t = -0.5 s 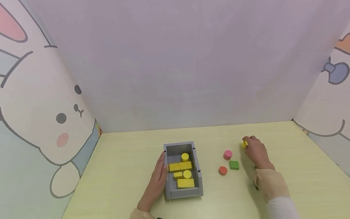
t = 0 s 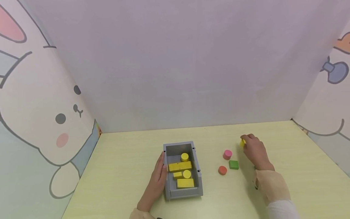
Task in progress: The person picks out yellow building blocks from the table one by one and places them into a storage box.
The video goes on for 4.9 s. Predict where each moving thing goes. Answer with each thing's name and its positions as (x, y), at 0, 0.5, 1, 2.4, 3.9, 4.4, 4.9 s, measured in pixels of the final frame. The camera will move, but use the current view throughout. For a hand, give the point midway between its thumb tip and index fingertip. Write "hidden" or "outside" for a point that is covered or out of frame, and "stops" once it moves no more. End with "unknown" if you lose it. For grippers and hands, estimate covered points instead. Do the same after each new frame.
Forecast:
small yellow cylinder block: (243, 143) (239, 142) (234, 144) (212, 148) (185, 159) hidden hidden
right hand: (246, 141) (242, 140) (238, 142) (216, 147) (189, 159) (185, 160) (185, 162)

